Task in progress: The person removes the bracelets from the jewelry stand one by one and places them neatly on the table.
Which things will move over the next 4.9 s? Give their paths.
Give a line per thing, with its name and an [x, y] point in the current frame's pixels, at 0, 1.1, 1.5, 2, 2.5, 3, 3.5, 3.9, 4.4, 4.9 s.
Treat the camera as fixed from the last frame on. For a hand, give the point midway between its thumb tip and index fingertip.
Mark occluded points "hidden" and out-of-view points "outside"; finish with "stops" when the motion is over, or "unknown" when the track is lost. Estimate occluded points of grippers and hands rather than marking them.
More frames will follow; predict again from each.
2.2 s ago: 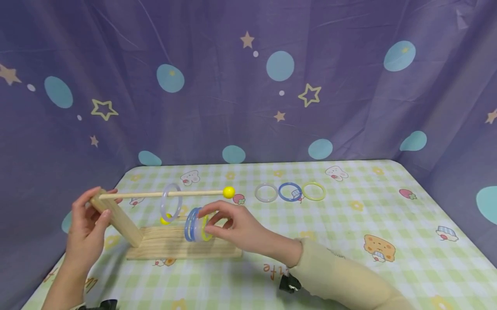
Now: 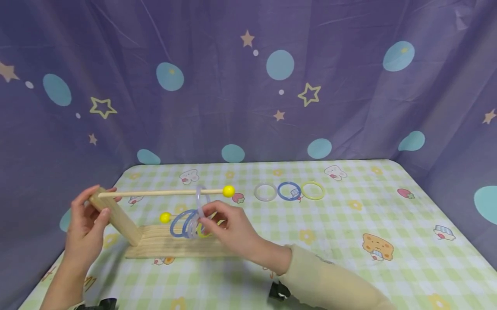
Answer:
translucent lavender bracelet: [200, 203] [221, 198] [234, 188] [265, 183] [291, 182] [314, 179] [329, 180] [339, 184] [341, 189] [339, 192]
right hand: [193, 219] [220, 209] [232, 201] [264, 191] [295, 180] [315, 173] [327, 171] [337, 173] [338, 179] [335, 184]

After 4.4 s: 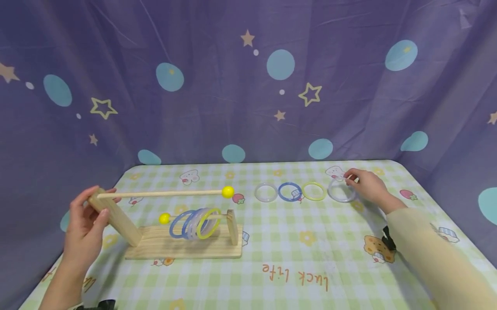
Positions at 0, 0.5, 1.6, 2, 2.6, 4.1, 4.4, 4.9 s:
right hand: [339, 179] [336, 185] [330, 180] [313, 187] [285, 204] [182, 252] [175, 248] [169, 244]

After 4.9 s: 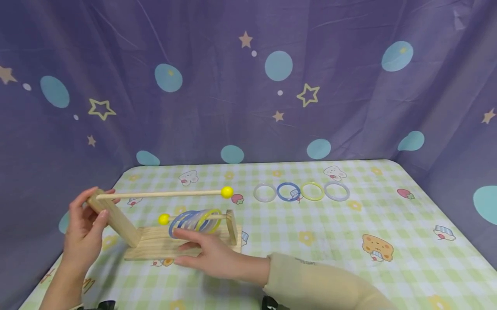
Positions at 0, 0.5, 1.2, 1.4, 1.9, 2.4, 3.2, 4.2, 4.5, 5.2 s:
blue bracelet: [179, 224] [178, 224] [174, 228] [172, 228] [161, 227] [157, 237] [213, 249] [267, 214] [269, 211] [270, 208]
right hand: [168, 244] [164, 241] [161, 241] [160, 240] [149, 238] [152, 247] [216, 246] [268, 211] [269, 206] [269, 201]

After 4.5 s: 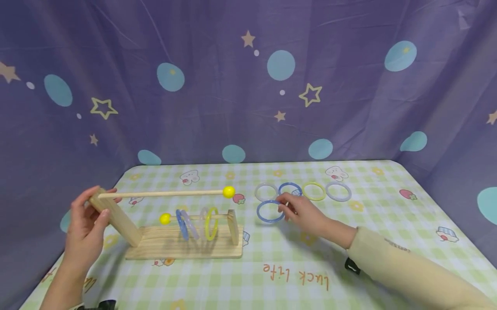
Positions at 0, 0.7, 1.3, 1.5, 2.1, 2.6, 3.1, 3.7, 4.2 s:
right hand: [271, 206] [271, 201] [269, 207] [269, 208] [269, 206] [269, 205] [269, 204] [265, 210] [258, 221]

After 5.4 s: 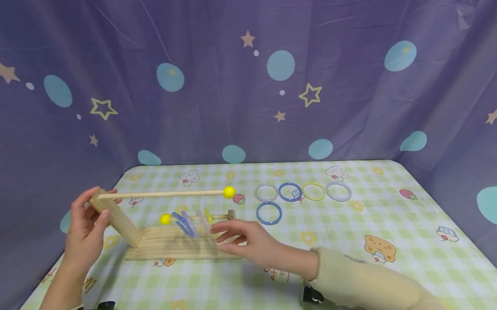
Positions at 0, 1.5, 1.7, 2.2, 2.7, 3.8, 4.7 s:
blue bracelet: [182, 225] [177, 224] [175, 225] [172, 226] [172, 228] [168, 238] [236, 229]
right hand: [210, 238] [184, 244] [177, 245] [165, 246] [160, 242] [166, 250] [239, 228]

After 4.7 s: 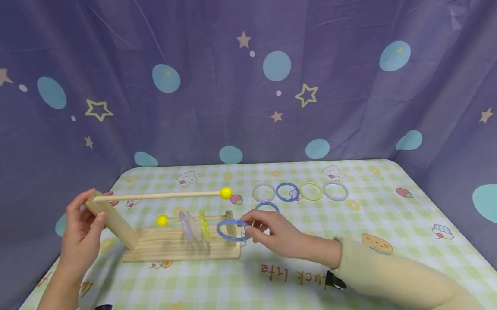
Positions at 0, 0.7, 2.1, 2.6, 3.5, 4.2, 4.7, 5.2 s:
blue bracelet: [234, 230] [268, 214] [300, 210] [297, 212] [294, 213] [293, 212] [292, 212] hidden
right hand: [237, 228] [271, 209] [298, 201] [295, 202] [292, 204] [290, 202] [278, 207] [261, 220]

